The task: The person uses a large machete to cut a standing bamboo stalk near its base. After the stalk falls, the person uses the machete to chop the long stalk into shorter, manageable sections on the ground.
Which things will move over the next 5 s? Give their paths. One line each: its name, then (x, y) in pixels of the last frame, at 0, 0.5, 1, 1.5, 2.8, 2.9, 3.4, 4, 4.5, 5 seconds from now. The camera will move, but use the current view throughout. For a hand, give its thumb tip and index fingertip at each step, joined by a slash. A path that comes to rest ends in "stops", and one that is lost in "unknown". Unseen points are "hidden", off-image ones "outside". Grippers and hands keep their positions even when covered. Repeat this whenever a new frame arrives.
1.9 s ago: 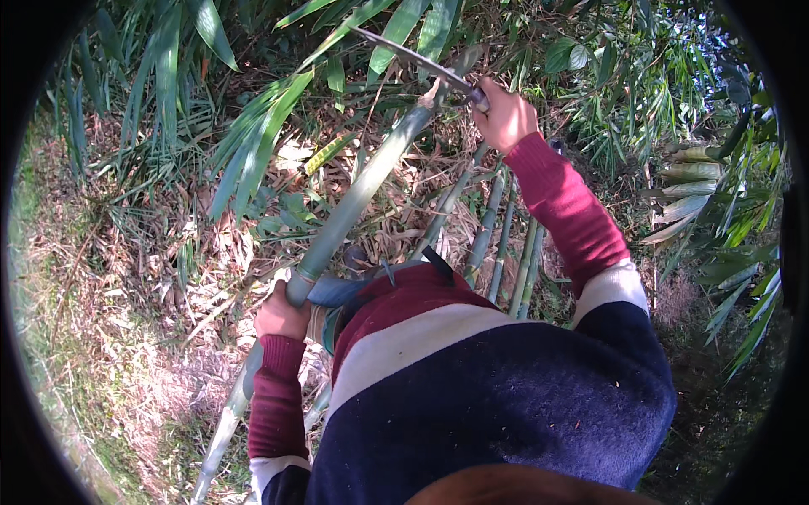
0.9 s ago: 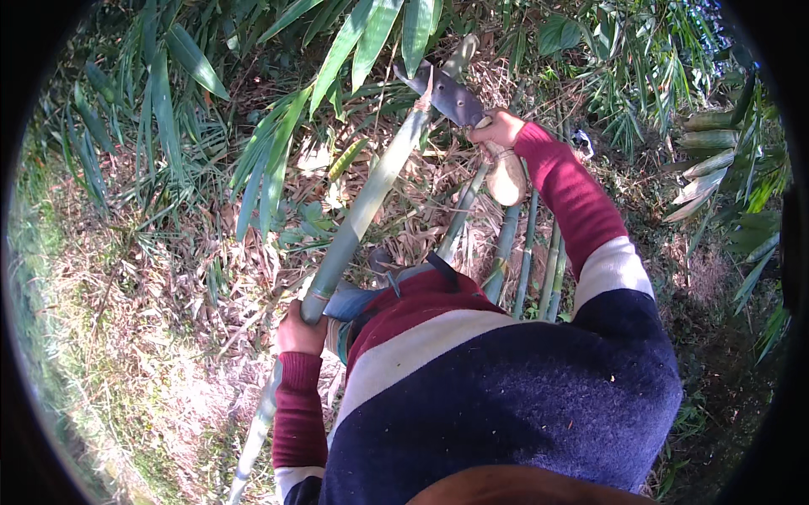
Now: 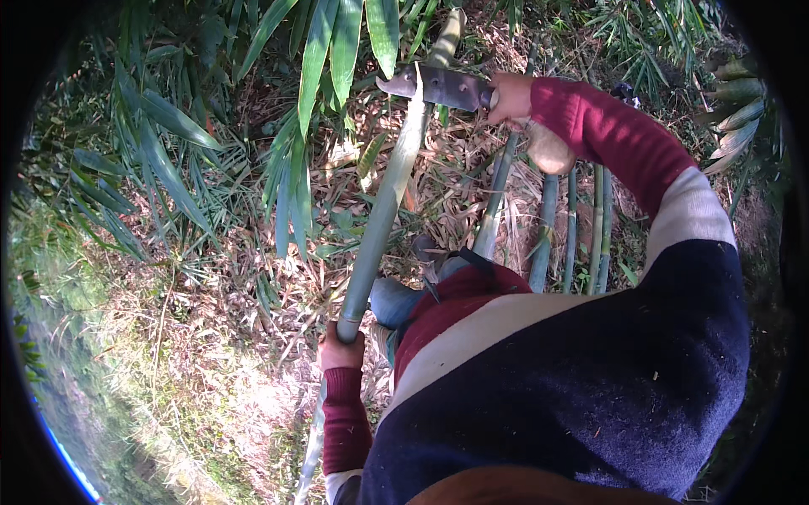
machete with wooden handle: (463, 91) (446, 84) (492, 43) (483, 51) (475, 59) (480, 51) (462, 69) (475, 55) (442, 103) (434, 104)
long green bamboo pole: (365, 269) (358, 256) (387, 250) (386, 260) (380, 260) (380, 265) (378, 261) (372, 261) (378, 270) (374, 270)
left hand: (363, 329)/(340, 320) (355, 329)/(338, 321) (374, 327)/(360, 322) (370, 323)/(356, 315) (364, 331)/(351, 325) stops
right hand: (500, 101)/(508, 94) (487, 109)/(490, 81) (516, 92)/(518, 78) (503, 96)/(510, 88) (503, 92)/(506, 80) (509, 92)/(511, 83) (497, 112)/(501, 100) (499, 104)/(497, 89) (502, 100)/(497, 94) (494, 100)/(483, 82)

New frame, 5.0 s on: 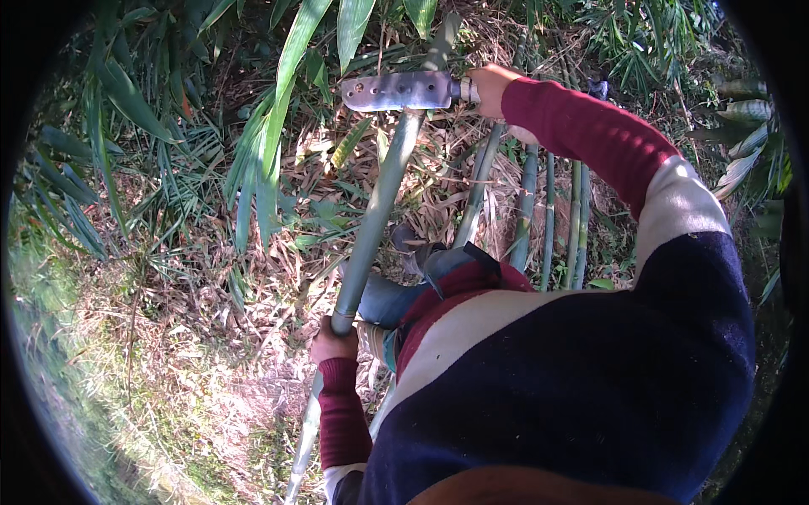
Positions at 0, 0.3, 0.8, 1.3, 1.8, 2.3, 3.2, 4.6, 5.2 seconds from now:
machete with wooden handle: (427, 91) (422, 94) (413, 96) (430, 78) (492, 26) (454, 123) (501, 219) (485, 228) (508, 150)
long green bamboo pole: (359, 265) (360, 268) (351, 266) (333, 265) (325, 265) (304, 261) (304, 47) (290, 143) (276, 220)
left hand: (351, 327)/(336, 323) (353, 332)/(338, 325) (347, 335)/(333, 329) (331, 342)/(316, 331) (327, 349)/(319, 338) (315, 363)/(305, 352) (285, 74)/(273, 53) (298, 56)/(327, 69) (296, 242)/(306, 236)
right hand: (491, 89)/(480, 70) (488, 87)/(477, 68) (474, 111)/(468, 97) (486, 111)/(478, 94) (497, 76)/(501, 66) (462, 177)/(465, 164) (497, 252)/(508, 250) (487, 259)/(499, 254) (506, 183)/(518, 176)

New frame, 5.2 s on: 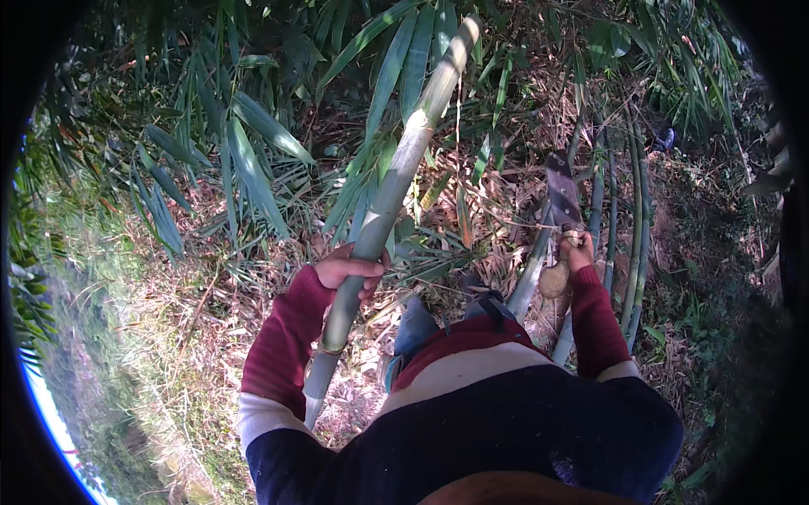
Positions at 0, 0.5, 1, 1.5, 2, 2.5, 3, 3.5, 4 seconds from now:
machete with wooden handle: (565, 208) (465, 156) (468, 136) (605, 113) (543, 152) (487, 187) (421, 210) (355, 213) (286, 247)
long green bamboo pole: (368, 247) (401, 242) (422, 240) (376, 238) (281, 319) (279, 325) (257, 300) (239, 282) (266, 296)
left hand: (382, 266)/(389, 263) (419, 261)/(416, 261) (436, 256)/(431, 260) (390, 255)/(386, 239) (292, 366)/(264, 352) (277, 362)/(259, 360) (258, 374)/(249, 358) (239, 343)/(224, 331) (261, 336)/(249, 332)
right hand: (561, 239)/(573, 233) (499, 212)/(507, 194) (514, 129)/(506, 118) (590, 156)/(600, 157) (549, 315)/(558, 312) (495, 208)/(498, 213) (402, 245)/(408, 239) (356, 248)/(358, 243) (275, 267)/(283, 262)

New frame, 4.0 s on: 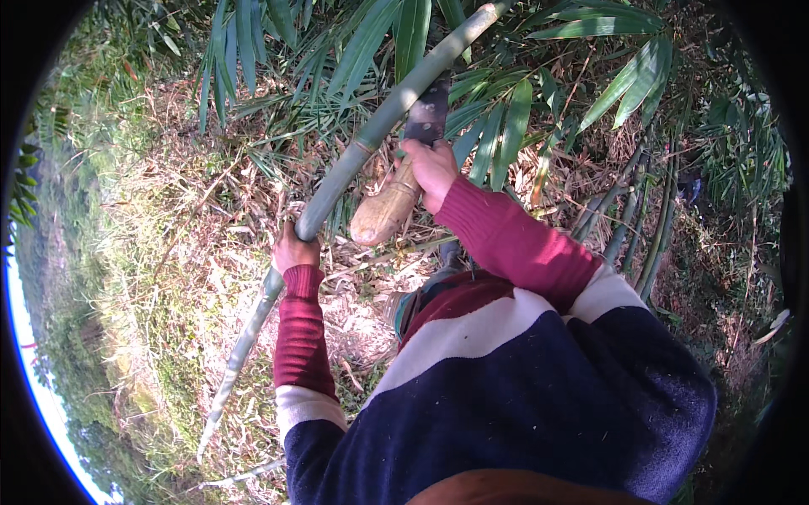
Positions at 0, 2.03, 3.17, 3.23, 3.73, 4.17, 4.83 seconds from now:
machete with wooden handle: (425, 129) (418, 178) (474, 148) (414, 194) (433, 176) (455, 159) (397, 202)
long green bamboo pole: (334, 187) (358, 200) (358, 207) (354, 203) (349, 206) (344, 203) (320, 190)
left hand: (310, 234)/(296, 226) (320, 236)/(317, 239) (320, 242)/(315, 242) (317, 243)/(314, 244) (312, 246)/(312, 248) (308, 247)/(306, 248) (286, 243)/(288, 246)
right hand: (402, 147)/(407, 145) (434, 171)/(437, 169) (442, 165)/(442, 165) (418, 192)/(420, 187) (431, 184)/(434, 179) (438, 174)/(441, 173) (395, 207)/(410, 201)

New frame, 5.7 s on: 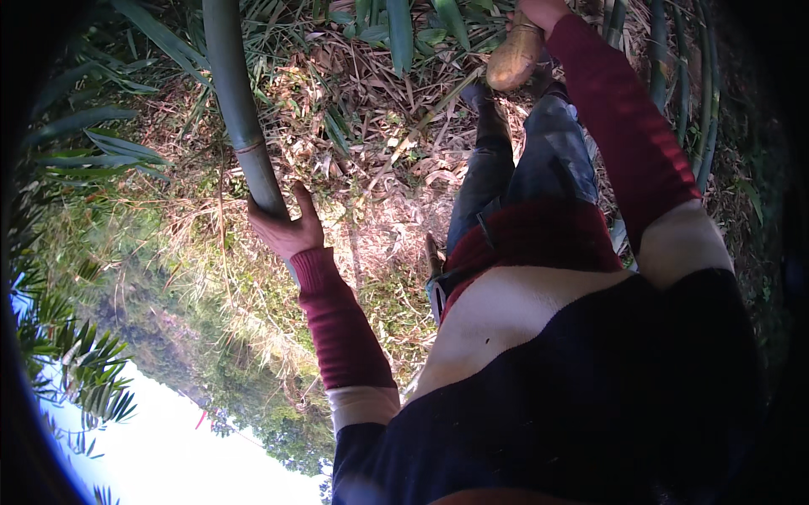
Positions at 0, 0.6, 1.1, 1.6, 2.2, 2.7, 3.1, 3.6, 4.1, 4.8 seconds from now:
machete with wooden handle: (516, 53) (606, 170) (610, 190) (533, 114) (274, 100) (284, 148) (274, 55) (292, 156) (356, 103) (539, 167)
long green bamboo pole: (253, 158) (166, 167) (180, 194) (184, 244) (230, 202) (215, 200) (225, 192) (237, 197) (239, 200) (206, 199)
left hand: (302, 181)/(249, 194) (160, 191)/(211, 159) (188, 218)/(180, 184) (244, 295)/(240, 287) (289, 269)/(271, 273) (270, 277)/(266, 279) (277, 260)/(267, 272) (273, 269)/(269, 272) (270, 269)/(265, 262) (237, 213)/(221, 203)
right hand: outside (617, 142)/(621, 144) (616, 154)/(623, 158) (525, 74)/(521, 59) (286, 148)/(295, 138) (269, 163)/(281, 145) (284, 151)/(305, 126) (297, 187)/(313, 167) (365, 134)/(372, 130) (521, 122)/(520, 121)

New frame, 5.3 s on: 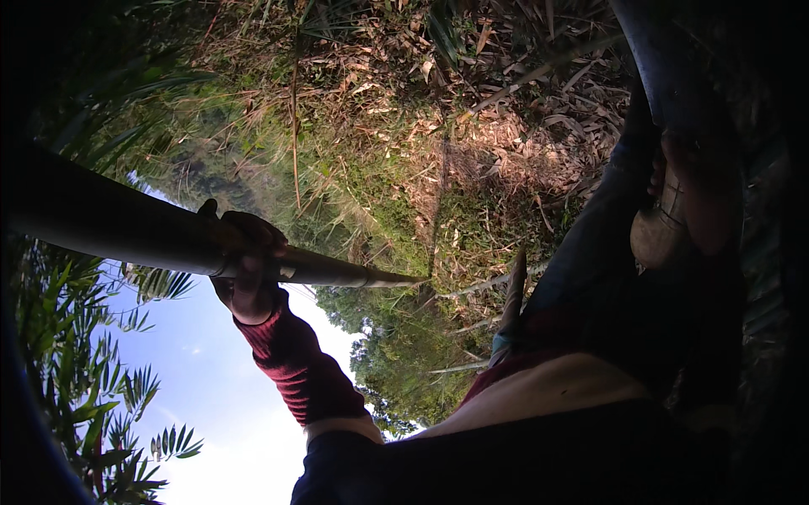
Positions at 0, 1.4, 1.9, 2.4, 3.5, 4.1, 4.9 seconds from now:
machete with wooden handle: (683, 107) (479, 143) hidden hidden hidden hidden hidden
long green bamboo pole: (209, 245) (256, 172) (196, 70) (315, 244) (247, 100) outside hidden
left hand: (243, 254)/(214, 192) (263, 234)/(262, 202) (256, 135)/(242, 117) (255, 220)/(187, 235) (349, 239)/(314, 237) (445, 291)/(425, 266) (621, 321)/(613, 292)
right hand: (662, 146)/(660, 111) (513, 199)/(523, 176) unknown

